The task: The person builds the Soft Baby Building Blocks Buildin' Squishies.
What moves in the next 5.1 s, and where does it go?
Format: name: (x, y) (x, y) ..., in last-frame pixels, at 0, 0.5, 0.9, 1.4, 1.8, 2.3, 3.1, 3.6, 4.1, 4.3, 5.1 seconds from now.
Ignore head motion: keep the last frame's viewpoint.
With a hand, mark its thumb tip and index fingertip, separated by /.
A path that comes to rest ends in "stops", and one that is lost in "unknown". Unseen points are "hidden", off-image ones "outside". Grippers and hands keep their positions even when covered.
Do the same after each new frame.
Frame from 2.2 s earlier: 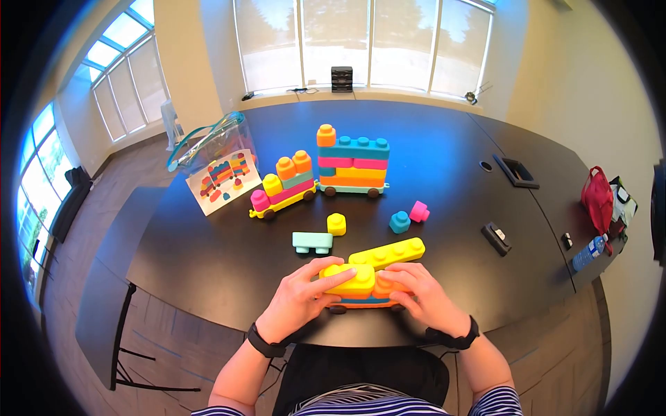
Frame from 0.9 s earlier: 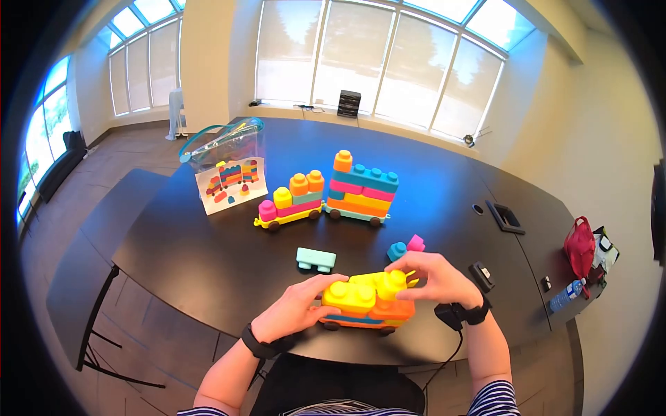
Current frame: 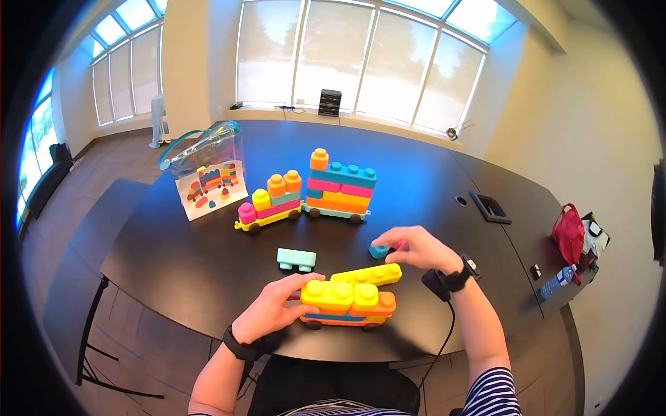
toy train wagon with orange wheeled base and stacked blocks: (344, 311) (343, 311) (342, 312) (341, 312) (336, 312) (320, 310) (336, 311) (344, 311) (345, 312) (344, 312) (333, 312)
small yellow one-stud block: (365, 296) (365, 297) (364, 297) (364, 297) (356, 297) (335, 297) (348, 293) (356, 293) (361, 305) (360, 305) (345, 304)
small blue one-stud block: (378, 250) (378, 249) (395, 288) (389, 296) (381, 297) (359, 298) (367, 293) (374, 293) (370, 296) (369, 298) (362, 304)
long yellow four-stud block: (366, 276) (366, 276) (366, 276) (366, 276) (366, 276) (366, 276) (382, 275) (458, 253) (396, 282) (378, 282) (358, 288)
mint green two-stud block: (297, 259) (297, 259) (297, 259) (297, 259) (297, 259) (296, 257) (380, 252) stops
right hand: (387, 262)/(375, 244) (378, 255)/(373, 240) (391, 301)/(388, 274) (382, 309)/(384, 283) (378, 312)/(376, 287) (302, 270)/(290, 242) (379, 285)/(375, 265) (397, 263)/(395, 232) (372, 294)/(361, 269) (372, 293)/(361, 273) (362, 294)/(346, 268)

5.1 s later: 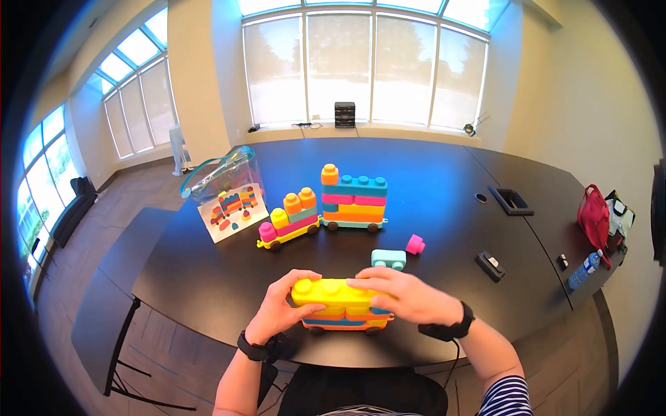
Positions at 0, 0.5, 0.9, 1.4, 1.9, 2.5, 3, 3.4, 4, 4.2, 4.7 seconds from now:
toy train wagon with orange wheeled base and stacked blocks: (346, 319) (329, 317) (334, 318) (342, 320) (348, 318) (346, 318) (352, 318) stops
small yellow one-stud block: (357, 311) (337, 310) (341, 311) (353, 311) (362, 310) (362, 311) (364, 312) (364, 311) (365, 311) (365, 312) (370, 311)
small blue one-stud block: (379, 311) (360, 310) (365, 310) (375, 310) (384, 309) (386, 309) (387, 310) (388, 309) (389, 309) (388, 310) (394, 308)
long yellow four-stud block: (340, 293) (330, 289) (332, 288) (335, 291) (334, 298) (333, 299) (349, 299) (352, 300) (351, 303) (349, 304) (353, 317)
mint green two-stud block: (388, 259) (388, 259) (386, 259) (387, 263) (350, 276) (345, 283) (353, 283) (354, 283) (354, 283) (354, 284) (360, 285)
small pink one-stud block: (415, 244) (415, 244) (415, 244) (415, 244) (415, 244) (415, 244) (415, 244) (413, 241) (400, 281) (397, 283) (403, 283)
left hand: (323, 308)/(316, 275) (303, 312)/(295, 278) (308, 312)/(300, 279) (320, 311)/(313, 278) (331, 310)/(324, 278) (332, 311)/(323, 278) (333, 312)/(324, 279) (334, 312)/(324, 278) (335, 312)/(326, 278) (334, 313)/(325, 278) (339, 312)/(331, 278)
right hand: (370, 301)/(353, 276) (399, 259)/(399, 238) (386, 265)/(381, 253) (389, 271)/(386, 248) (359, 289)/(352, 260) (353, 298)/(346, 269) (410, 232)/(414, 212) (405, 245)/(413, 230) (394, 297)/(388, 268) (390, 299)/(383, 271) (387, 325)/(381, 288)

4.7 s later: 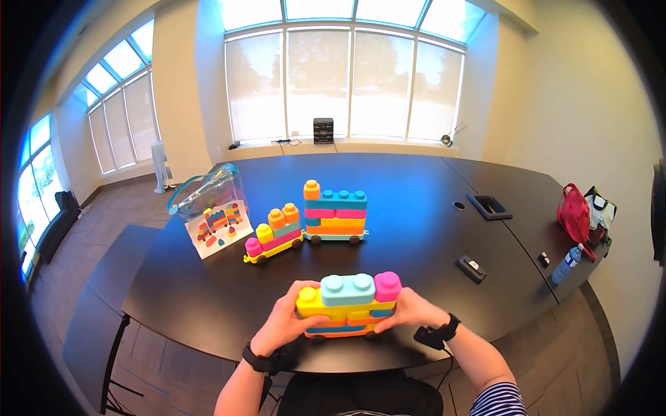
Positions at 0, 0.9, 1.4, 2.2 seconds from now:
toy train wagon with orange wheeled base and stacked blocks: (347, 323) (409, 249) (401, 239) (395, 236)
small yellow one-stud block: (358, 316) (420, 247) (410, 238) (403, 233)
small blue one-stud block: (381, 312) (436, 250) (425, 242) (417, 239)
long yellow four-stud block: (347, 309) (414, 234) (405, 225) (399, 222)
mint green two-stud block: (348, 289) (419, 221) (408, 211) (401, 208)
small pink one-stud block: (387, 287) (444, 227) (433, 219) (425, 217)
left hand: (328, 318)/(319, 287) (351, 215)/(356, 179) (350, 217)/(350, 195) (351, 219)/(351, 198)
right hand: (375, 329)/(367, 295) (426, 261)/(431, 246) (415, 252)/(423, 241) (408, 248)/(416, 239)

